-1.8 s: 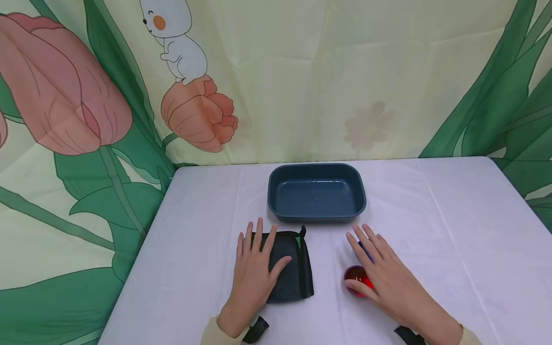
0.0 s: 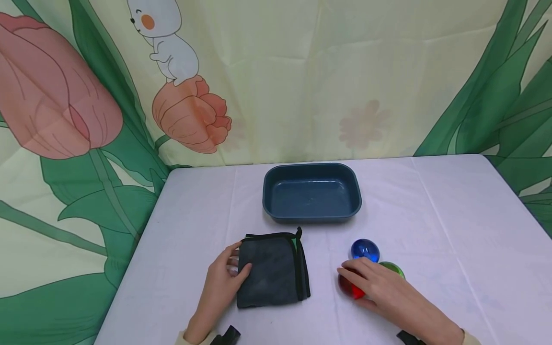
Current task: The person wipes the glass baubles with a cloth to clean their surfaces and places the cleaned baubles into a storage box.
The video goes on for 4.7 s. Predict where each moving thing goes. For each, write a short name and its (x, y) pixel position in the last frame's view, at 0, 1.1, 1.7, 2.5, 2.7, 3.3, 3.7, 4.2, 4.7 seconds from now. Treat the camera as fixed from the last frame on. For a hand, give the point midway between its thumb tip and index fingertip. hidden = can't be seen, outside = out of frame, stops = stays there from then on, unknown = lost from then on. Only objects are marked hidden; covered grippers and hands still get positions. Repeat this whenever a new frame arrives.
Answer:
red glass bauble: (351, 283) (353, 272) (346, 259) (329, 253) (324, 253) (316, 252) stops
dark grey cloth: (273, 269) (274, 269) (277, 269) (285, 265) (291, 263) (298, 266) (303, 264) stops
left hand: (249, 255) (250, 259) (256, 253) (273, 244) (281, 242) (294, 239) (297, 247) (306, 250) (313, 250)
right hand: (350, 291) (355, 283) (348, 268) (328, 259) (323, 259) (318, 259) (320, 254) (318, 255) (320, 261)

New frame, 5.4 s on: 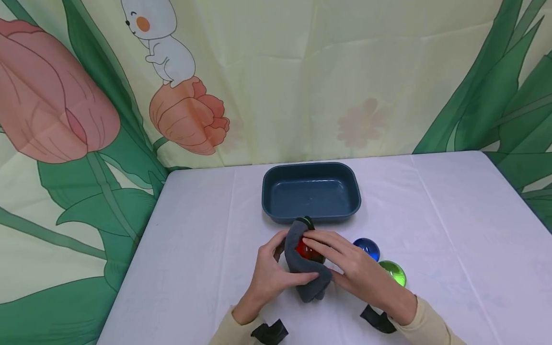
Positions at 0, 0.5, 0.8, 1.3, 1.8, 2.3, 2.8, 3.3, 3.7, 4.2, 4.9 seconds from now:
right hand: (318, 260) (317, 257) (319, 250) (319, 245) (321, 247) stops

